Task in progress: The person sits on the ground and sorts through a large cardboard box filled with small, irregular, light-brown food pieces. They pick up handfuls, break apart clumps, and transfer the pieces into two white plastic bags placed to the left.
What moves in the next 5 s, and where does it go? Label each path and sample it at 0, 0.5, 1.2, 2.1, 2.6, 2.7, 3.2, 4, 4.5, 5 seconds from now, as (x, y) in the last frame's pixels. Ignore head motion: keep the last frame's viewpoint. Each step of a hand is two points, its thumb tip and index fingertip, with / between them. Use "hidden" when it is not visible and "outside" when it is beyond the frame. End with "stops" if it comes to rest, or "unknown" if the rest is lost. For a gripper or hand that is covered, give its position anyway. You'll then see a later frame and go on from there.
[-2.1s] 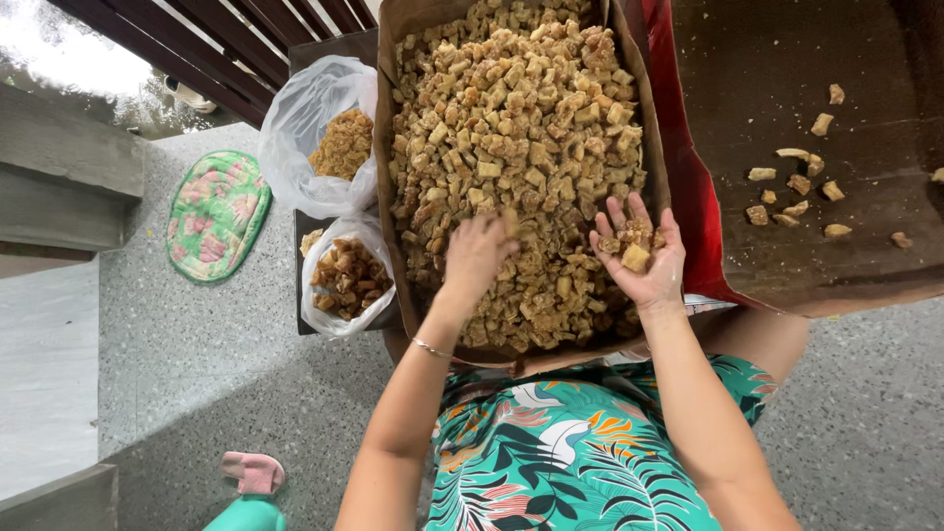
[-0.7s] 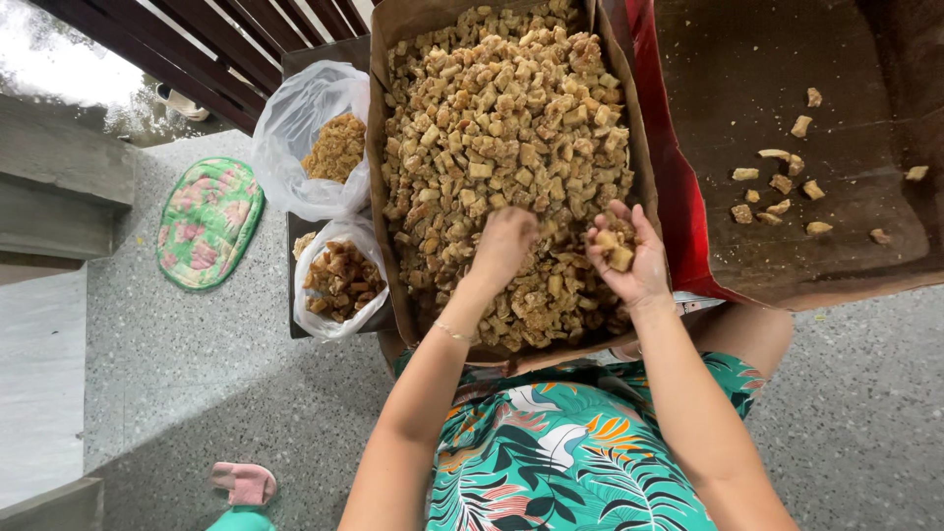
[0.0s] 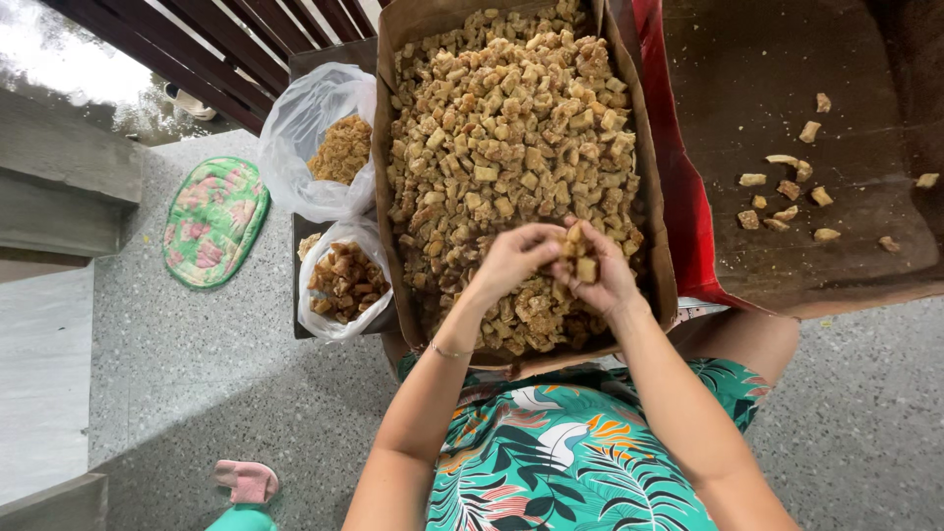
handful of light-brown food pieces: (578, 255) (734, 198) hidden hidden hidden hidden hidden hidden hidden hidden
left hand: (557, 246)/(563, 236) (530, 221)/(549, 207) (529, 217)/(541, 202) (277, 248)/(276, 242) (274, 241)/(275, 234) (260, 228)/(257, 220) (478, 260)/(481, 236) (459, 281)/(454, 276) (492, 259)/(494, 254) (499, 255)/(501, 242)
right hand: (587, 221)/(566, 221) (771, 157)/(757, 160) (584, 233)/(597, 206) (574, 252)/(582, 236) (576, 256)/(583, 241) (576, 256)/(586, 240) (580, 250)/(591, 233) (495, 266)/(504, 243) (518, 257)/(510, 247) (534, 246)/(524, 231)

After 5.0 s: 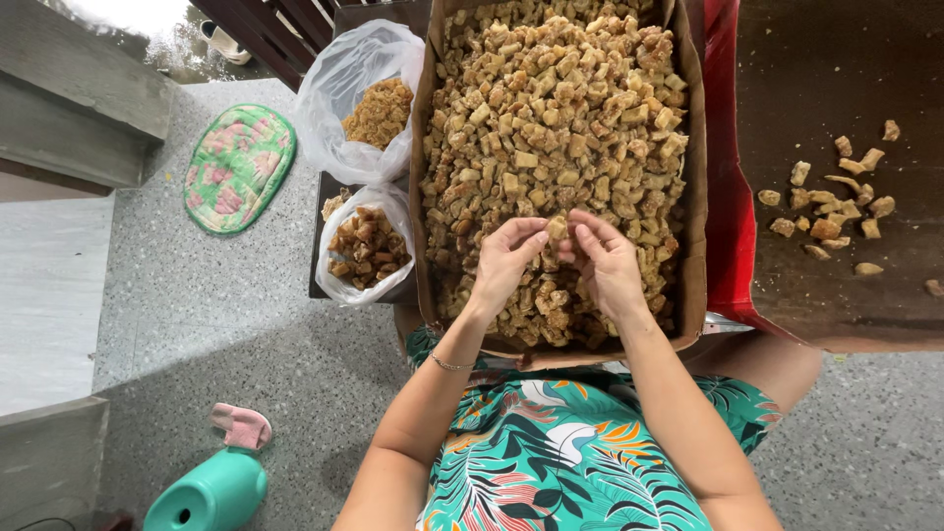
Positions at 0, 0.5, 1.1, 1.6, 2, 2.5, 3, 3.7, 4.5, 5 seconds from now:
light-brown food piece: (558, 229) (566, 237) (566, 244) (540, 237) (597, 233) (581, 248) (555, 249) hidden hidden hidden
left hand: (544, 235)/(546, 223) (553, 232)/(561, 226) (555, 242)/(564, 234) (530, 234)/(535, 227) (579, 240)/(588, 220) (565, 249)/(575, 228) (540, 233)/(546, 221) (330, 195)/(338, 188) (387, 168)/(372, 147) (509, 243)/(508, 212)
right hand: (581, 231)/(572, 214) (580, 238)/(571, 232) (580, 239)/(567, 242) (591, 237)/(580, 233) (624, 213)/(580, 230) (591, 230)/(575, 236) (569, 245)/(548, 235) (627, 222)/(618, 224) (700, 201)/(705, 186) (723, 199)/(733, 176)

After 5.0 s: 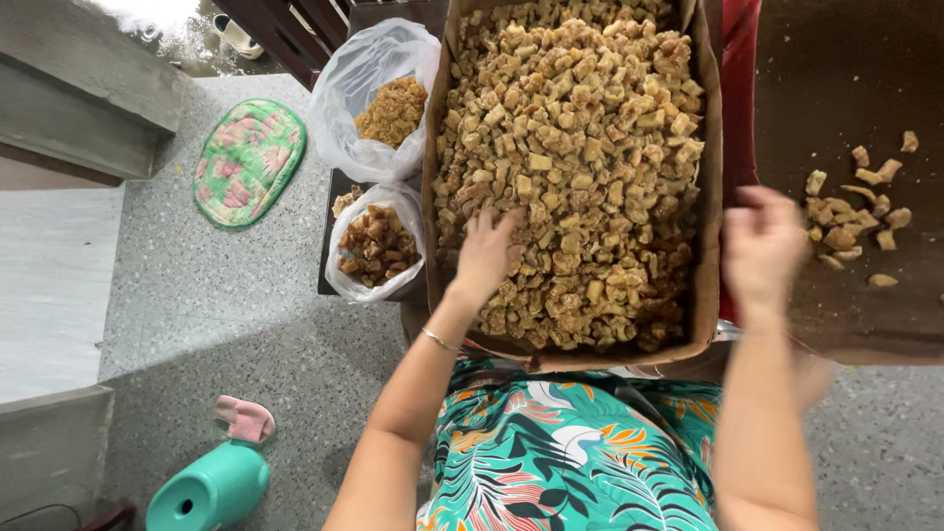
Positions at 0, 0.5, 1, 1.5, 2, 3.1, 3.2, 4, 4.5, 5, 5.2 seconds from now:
handful of light-brown food pieces: hidden (592, 246) (621, 240) (618, 247) (617, 251) (637, 241) (639, 248) (598, 246) (607, 251) stops
left hand: (518, 248)/(518, 216) (541, 228)/(544, 217) (596, 230)/(597, 213) (604, 227)/(604, 212) (610, 216)/(604, 214) (575, 238)/(570, 222) (572, 228)/(567, 216) (566, 212)/(579, 209) (578, 233)/(587, 217) (600, 227)/(595, 220) (582, 209)/(586, 228)
right hand: (736, 211)/(747, 187) (589, 257)/(598, 225) (646, 233)/(632, 208) (644, 225)/(621, 218) (648, 224)/(613, 218) (669, 220)/(639, 215) (670, 215)/(637, 218) (604, 227)/(591, 222) (604, 232)/(598, 231) stops

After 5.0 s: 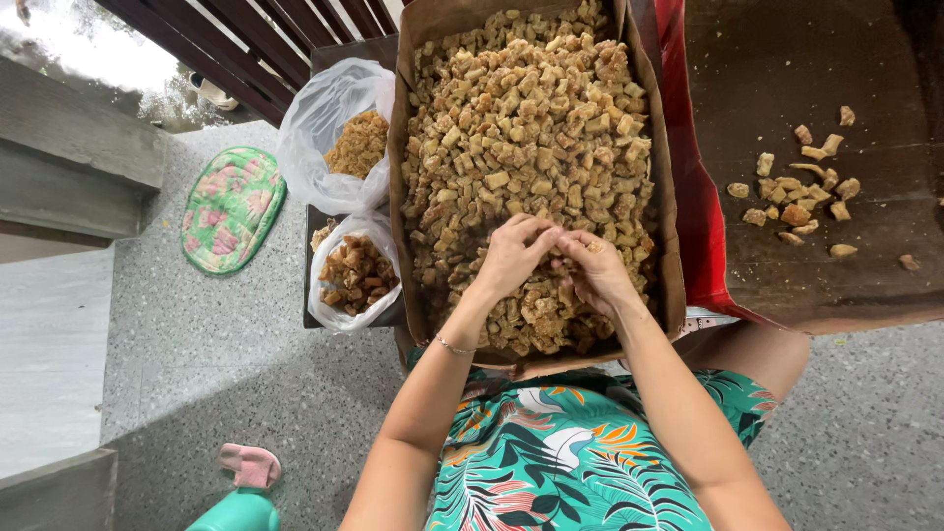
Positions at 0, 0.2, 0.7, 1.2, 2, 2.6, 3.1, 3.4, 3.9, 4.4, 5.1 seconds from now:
handful of light-brown food pieces: (565, 260) (566, 259) (577, 258) (579, 248) (581, 259) (589, 249) (817, 201) (813, 199) hidden hidden hidden
handful of light-brown food pieces: hidden hidden hidden hidden hidden hidden hidden hidden (544, 209) (564, 244) (546, 226)
left hand: (557, 231)/(554, 225) (541, 216)/(548, 234) (558, 232)/(563, 226) (554, 223)/(557, 219) (563, 241)/(565, 229) (584, 263)/(608, 243) (524, 165)/(527, 129) (523, 174)/(520, 159) (535, 191)/(544, 176) (570, 244)/(572, 211) (555, 242)/(547, 202)
right hand: (566, 239)/(558, 241) (563, 241)/(558, 238) (574, 241)/(569, 231) (586, 230)/(579, 222) (585, 229)/(569, 230) (610, 217)/(575, 212) (910, 182)/(835, 180) (718, 196)/(729, 183) (584, 213)/(566, 211) (582, 218)/(564, 220) (569, 211)/(559, 209)

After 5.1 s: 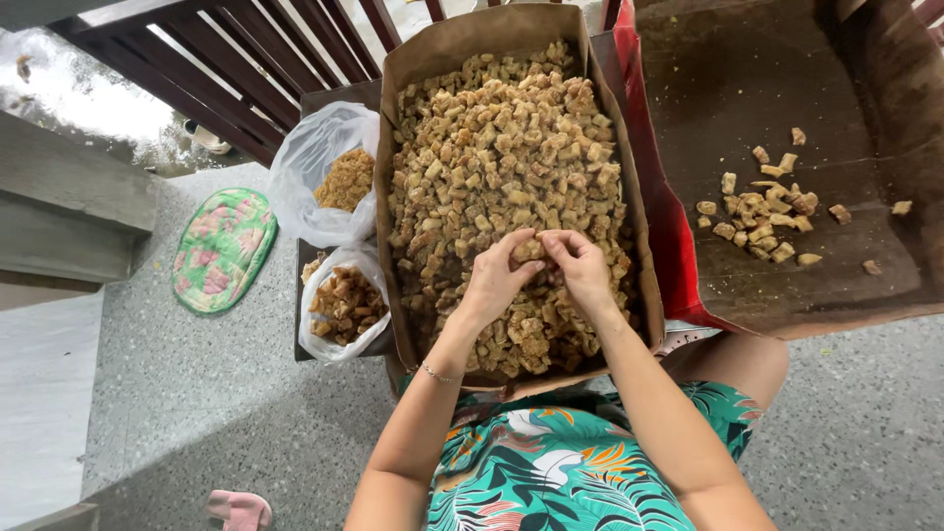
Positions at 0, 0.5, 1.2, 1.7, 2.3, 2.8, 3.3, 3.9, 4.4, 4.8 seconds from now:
handful of light-brown food pieces: (531, 251) (545, 252) (550, 254) (545, 260) (610, 237) hidden hidden hidden hidden hidden
left hand: (540, 266)/(530, 229) (531, 256)/(533, 230) (546, 247)/(541, 236) (537, 236)/(557, 226) (516, 252)/(519, 232) (586, 314)/(589, 271) (530, 247)/(528, 247) (532, 260)/(550, 225) (558, 283)/(562, 255) (530, 249)/(535, 232)
right hand: (552, 236)/(542, 235) (574, 232)/(559, 238) (559, 235)/(555, 234) (584, 217)/(547, 224) (639, 201)/(610, 207) (750, 198)/(785, 182) (559, 249)/(549, 248) (583, 227)/(539, 234) (595, 223)/(544, 219) (569, 235)/(543, 237)

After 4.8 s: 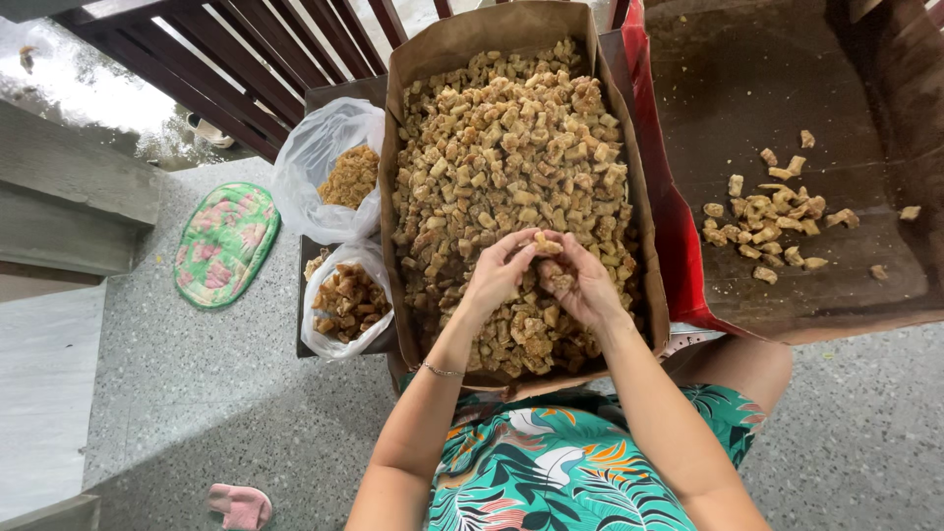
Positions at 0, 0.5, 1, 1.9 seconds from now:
right hand: (572, 236)/(546, 237) (569, 232)/(546, 236) (570, 229)/(542, 236) (550, 245)/(543, 229)

